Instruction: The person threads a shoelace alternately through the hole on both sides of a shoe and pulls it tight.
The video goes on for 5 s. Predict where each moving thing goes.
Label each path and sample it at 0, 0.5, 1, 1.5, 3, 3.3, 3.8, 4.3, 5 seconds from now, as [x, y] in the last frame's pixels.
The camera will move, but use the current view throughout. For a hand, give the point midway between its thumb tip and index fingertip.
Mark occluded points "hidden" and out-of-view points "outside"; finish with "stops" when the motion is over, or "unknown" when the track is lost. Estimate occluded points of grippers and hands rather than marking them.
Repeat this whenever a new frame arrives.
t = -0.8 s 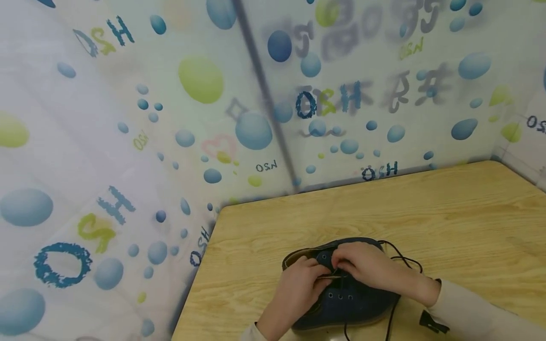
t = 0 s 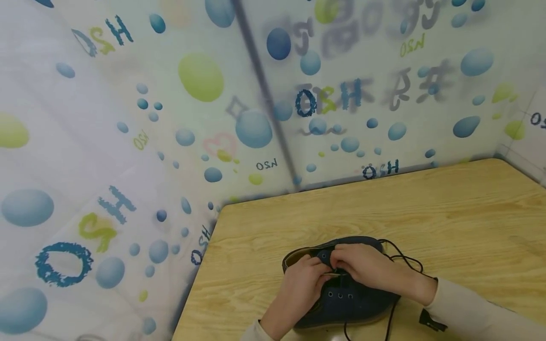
black shoelace: [340, 277] [338, 277] [337, 275] [323, 275] [294, 272] [274, 260] [287, 270] [320, 280] [321, 286]
left hand: [328, 277] [329, 278] [333, 282] [317, 267] [262, 255] [218, 249] [257, 256] [315, 292] [318, 288]
right hand: [330, 269] [327, 273] [326, 273] [328, 268] [334, 274] [336, 278] [335, 278] [334, 273] [328, 298]

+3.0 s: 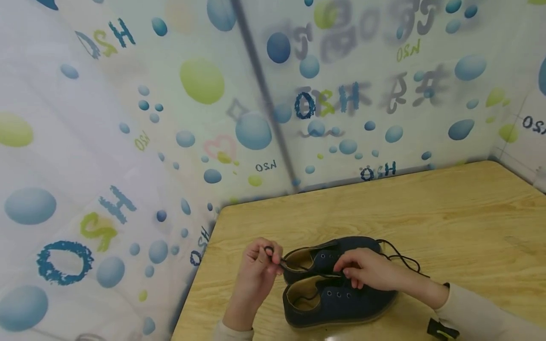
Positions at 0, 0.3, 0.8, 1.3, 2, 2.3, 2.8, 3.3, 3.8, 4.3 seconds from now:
black shoelace: [294, 269] [275, 257] [288, 266] [319, 279] [320, 285] [321, 289] [320, 289] [324, 289] [321, 292] [307, 288]
left hand: [263, 252] [220, 247] [258, 253] [315, 291] [317, 287] [322, 291] [321, 289] [323, 294] [330, 297] [290, 254]
right hand: [333, 273] [335, 277] [334, 277] [334, 272] [328, 296] [328, 301] [325, 301] [327, 297] [327, 297] [331, 295]

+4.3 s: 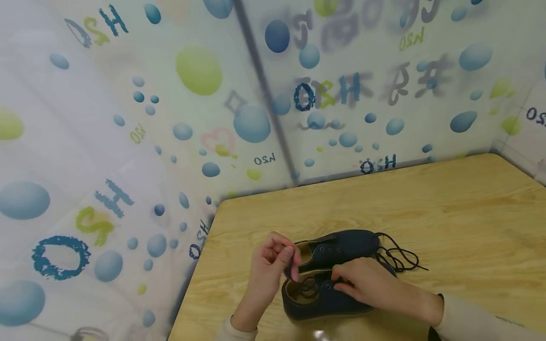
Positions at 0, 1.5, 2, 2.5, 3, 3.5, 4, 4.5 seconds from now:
black shoelace: [305, 283] [302, 319] [303, 322] [300, 323] [283, 309] [278, 305] [288, 317] [293, 319]
left hand: [288, 249] [307, 289] [313, 274] [320, 269] [302, 241] [301, 241] [317, 266] [316, 271]
right hand: [329, 289] [330, 287] [330, 287] [320, 265] [315, 253] [321, 270] stops

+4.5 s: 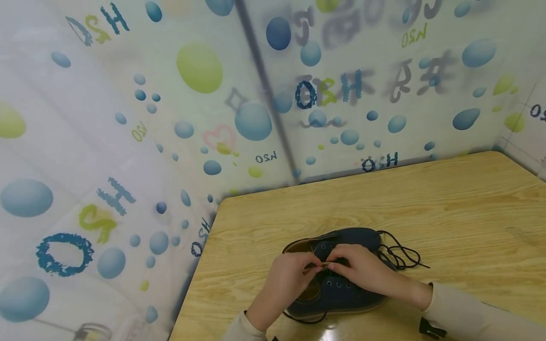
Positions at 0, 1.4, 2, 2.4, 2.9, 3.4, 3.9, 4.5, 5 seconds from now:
black shoelace: [294, 316] [301, 319] [300, 320] [278, 288] [293, 316] [297, 317] [295, 287] [298, 284] [314, 314]
left hand: [317, 269] [323, 267] [322, 260] [285, 238] [310, 288] [312, 269] [294, 272] [293, 254] [303, 282]

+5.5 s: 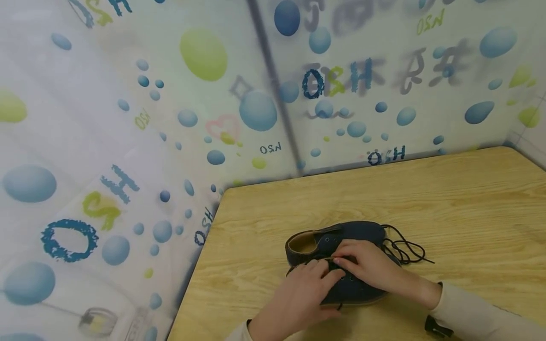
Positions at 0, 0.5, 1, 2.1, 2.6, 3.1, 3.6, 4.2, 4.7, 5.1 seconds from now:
black shoelace: [333, 307] [326, 310] [316, 269] [318, 267] [311, 277] stops
black shoelace: [404, 249] [404, 249] [404, 249] [371, 228] [401, 250] [395, 245] [374, 232] [386, 244] [398, 231] [397, 231]
left hand: [336, 294] [326, 287] [311, 283] [317, 279] [304, 256] [312, 261] [327, 233] [332, 239] [346, 255] [328, 238]
right hand: [327, 264] [328, 264] [327, 263] [347, 226] [373, 234] [370, 230] [350, 227] [365, 221] [342, 239] [344, 244]

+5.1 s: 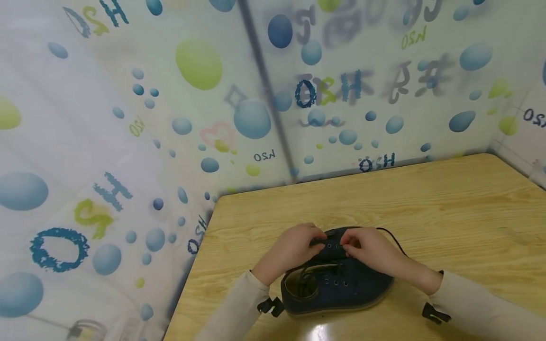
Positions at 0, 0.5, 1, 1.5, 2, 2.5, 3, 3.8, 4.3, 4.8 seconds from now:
black shoelace: [389, 235] [390, 237] [389, 236] [334, 225] [320, 208] [330, 229] [326, 221] [327, 230] stops
left hand: [322, 243] [329, 241] [330, 246] [324, 216] [305, 182] [325, 229] [323, 237] [318, 229] stops
right hand: [338, 248] [335, 251] [333, 248] [336, 248] [336, 246] [327, 233] [323, 229] stops

